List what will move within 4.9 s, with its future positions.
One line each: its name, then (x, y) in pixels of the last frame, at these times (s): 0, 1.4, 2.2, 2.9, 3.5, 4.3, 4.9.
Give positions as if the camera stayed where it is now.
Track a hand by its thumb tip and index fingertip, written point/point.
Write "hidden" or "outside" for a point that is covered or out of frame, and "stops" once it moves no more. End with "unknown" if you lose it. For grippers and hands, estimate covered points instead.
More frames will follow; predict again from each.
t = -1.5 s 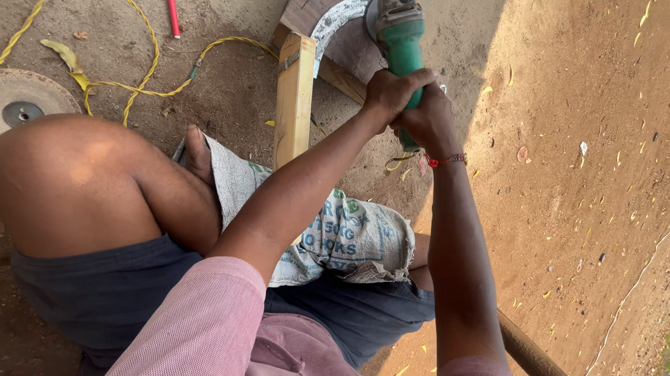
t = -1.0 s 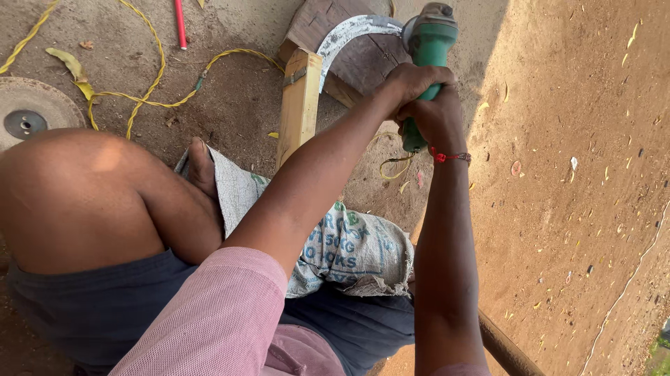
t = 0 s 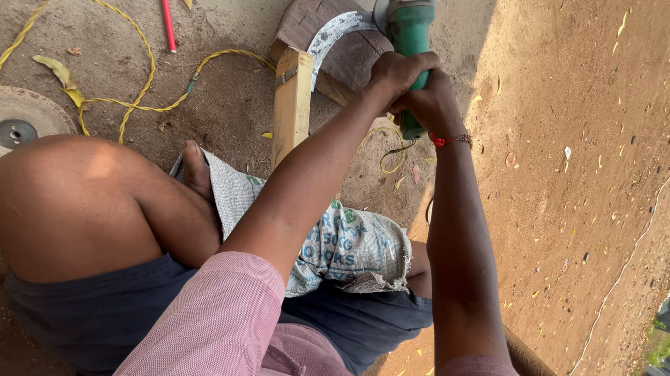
green angle grinder: (412, 50) (411, 58) (417, 63) (419, 66) (367, 80) (377, 58) (395, 50)
left hand: (434, 63)/(419, 74) (433, 67)/(422, 77) (438, 76)/(423, 83) (437, 80)/(423, 88) (400, 95)/(382, 95) (405, 74)/(389, 85) (419, 69)/(401, 85)
right hand: (395, 104)/(405, 86) (381, 108)/(407, 81) (394, 113)/(410, 92) (392, 114)/(406, 98) (357, 142)/(377, 109) (361, 121)/(376, 92) (374, 107)/(391, 86)

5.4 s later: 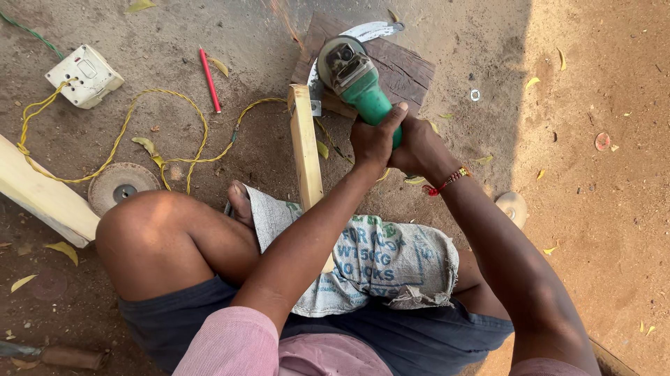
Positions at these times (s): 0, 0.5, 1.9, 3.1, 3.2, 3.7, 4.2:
green angle grinder: (371, 102) (382, 79) (463, 110) (409, 101) (416, 98) (445, 100) (443, 107)
wooden board with curved metal blade: (307, 163) (307, 163) (320, 194) (335, 205) (333, 203) (335, 203) (329, 198)
left hand: (402, 107)/(394, 111) (410, 87)/(401, 101) (337, 201)/(318, 188) (356, 219)/(305, 174) (354, 220)/(302, 176) (354, 221)/(304, 173) (351, 216)/(301, 171)
right hand: (379, 156)/(392, 131) (375, 131)/(393, 105) (437, 147)/(461, 111) (400, 147)/(426, 85) (405, 143)/(433, 83) (424, 137)/(454, 84) (423, 145)/(455, 96)

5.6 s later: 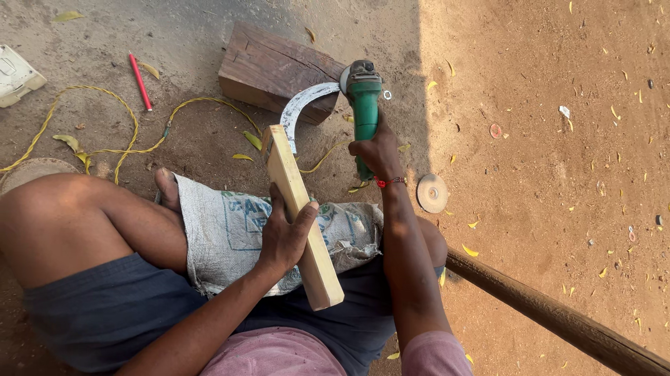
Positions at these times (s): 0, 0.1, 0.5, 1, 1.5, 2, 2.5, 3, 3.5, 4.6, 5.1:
green angle grinder: (364, 113) (357, 115) (357, 112) (351, 117) (346, 119) (337, 135) (337, 134) (338, 126) (333, 133) (335, 120) (328, 120)
wooden board with curved metal blade: (296, 201) (296, 199) (296, 198) (297, 195) (284, 184) (272, 178) (269, 177) (269, 180) (274, 188) (281, 199) (283, 200)
left hand: (315, 207)/(268, 183) (315, 206)/(270, 182) (313, 204)/(270, 182) (315, 199)/(287, 177) (298, 189)/(281, 159) (287, 183)/(274, 154) (283, 179)/(272, 161) (282, 182)/(273, 171) (288, 186)/(281, 175) (297, 197)/(285, 184) (298, 193)/(288, 180)
right hand: (352, 149)/(373, 105) (350, 150)/(369, 105) (350, 148)/(369, 103) (344, 154)/(361, 106) (344, 160)/(354, 111) (342, 173)/(348, 121) (338, 174)/(348, 123) (338, 172)/(350, 123) (335, 175)/(344, 126) (330, 160)/(344, 120) (326, 160)/(342, 118)

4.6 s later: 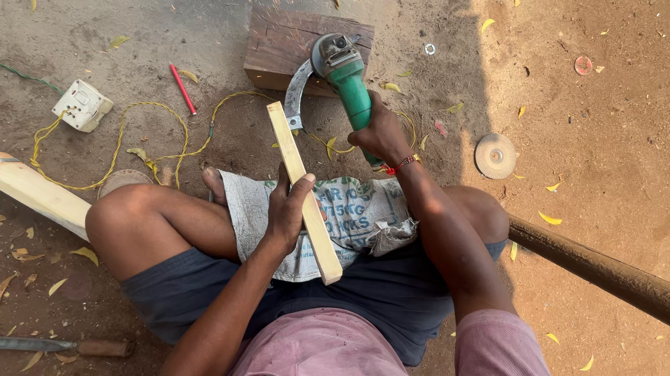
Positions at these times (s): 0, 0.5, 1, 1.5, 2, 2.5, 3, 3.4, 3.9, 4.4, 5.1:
green angle grinder: (354, 96) (347, 98) (360, 88) (358, 86) (363, 86) (404, 83) (432, 64) (410, 69) (378, 88) (369, 83) (378, 96)
wooden board with curved metal blade: (299, 182) (300, 182) (300, 183) (301, 182) (300, 185) (295, 184) (245, 88) (234, 97) (258, 101) (267, 104) (267, 103)
left hand: (312, 178)/(305, 167) (311, 174)/(306, 163) (310, 176)/(307, 169) (309, 177)/(302, 164) (310, 181)/(300, 166) (299, 171)/(301, 169) (300, 132)/(234, 45) (226, 82)/(238, 91) (247, 90)/(263, 99) (270, 97)/(275, 101) (271, 96)/(276, 102)
right hand: (353, 139)/(365, 95) (349, 139)/(362, 93) (353, 131)/(371, 90) (354, 129)/(371, 86) (359, 128)/(375, 90) (390, 113)/(404, 92) (410, 97)/(426, 75) (392, 110)/(411, 76) (372, 130)/(390, 85) (365, 123)/(382, 93) (376, 136)/(392, 102)

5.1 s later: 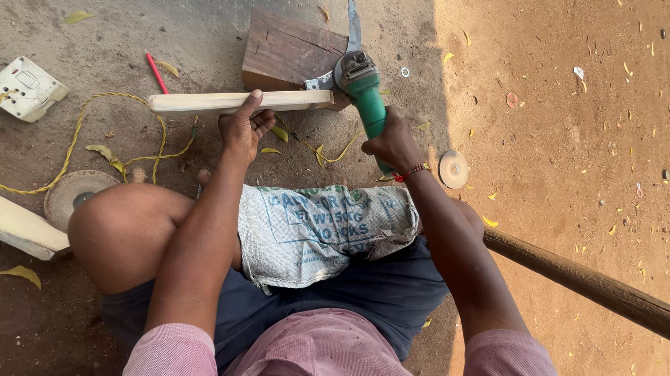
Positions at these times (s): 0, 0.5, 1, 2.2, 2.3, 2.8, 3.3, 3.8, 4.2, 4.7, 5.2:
green angle grinder: (370, 109) (373, 102) (366, 96) (373, 100) (365, 107) (368, 108) (363, 103) (363, 94) (361, 94) (364, 111) (385, 79)
wooden board with curved metal blade: (249, 101) (248, 103) (249, 103) (243, 103) (243, 103) (242, 104) (244, 104) (245, 104) (229, 102) (203, 93) (198, 94)
left hand: (259, 94)/(256, 101) (258, 96)/(256, 101) (260, 97)/(256, 103) (254, 96)/(253, 102) (252, 95)/(251, 102) (252, 96)/(250, 102) (254, 98)/(253, 104) (256, 95)/(253, 101) (246, 84)/(226, 94) (220, 82)/(203, 84) (215, 83)/(188, 80)
right hand: (366, 147)/(380, 115) (365, 141)/(380, 111) (362, 135)/(376, 107) (374, 141)/(387, 110) (370, 146)/(381, 114) (366, 148)/(380, 117) (361, 141)/(376, 112) (367, 134)/(377, 108) (362, 134)/(372, 108) (367, 150)/(373, 126) (384, 117)/(393, 93)

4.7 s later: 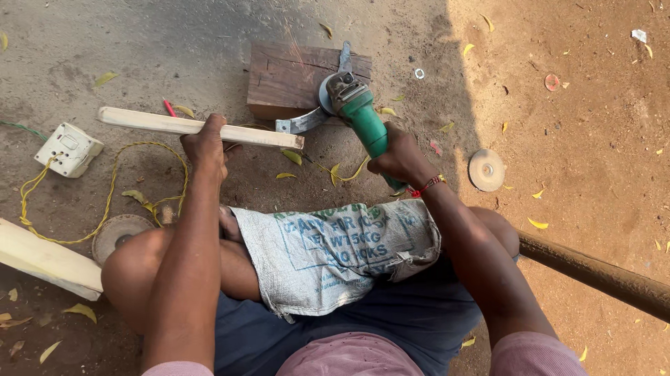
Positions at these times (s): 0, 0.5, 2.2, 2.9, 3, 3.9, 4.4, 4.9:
green angle grinder: (366, 125) (388, 87) (387, 87) (379, 105) (383, 107) (359, 110) (360, 124) (367, 129)
wooden board with curved metal blade: (209, 129) (206, 131) (209, 127) (235, 132) (238, 135) (267, 124) (231, 123) (236, 130)
left hand: (222, 117)/(211, 119) (219, 119)/(198, 118) (218, 120)/(192, 122) (216, 115)/(221, 109) (237, 132)/(234, 124) (254, 115)/(237, 117) (245, 110)/(213, 124) (244, 116)/(217, 130)
right hand: (372, 166)/(379, 139) (390, 127)/(400, 100) (388, 123)/(397, 101) (390, 147)/(396, 122) (390, 147)/(398, 124) (363, 155)/(372, 123) (367, 167)/(378, 131) (362, 169)/(381, 134)

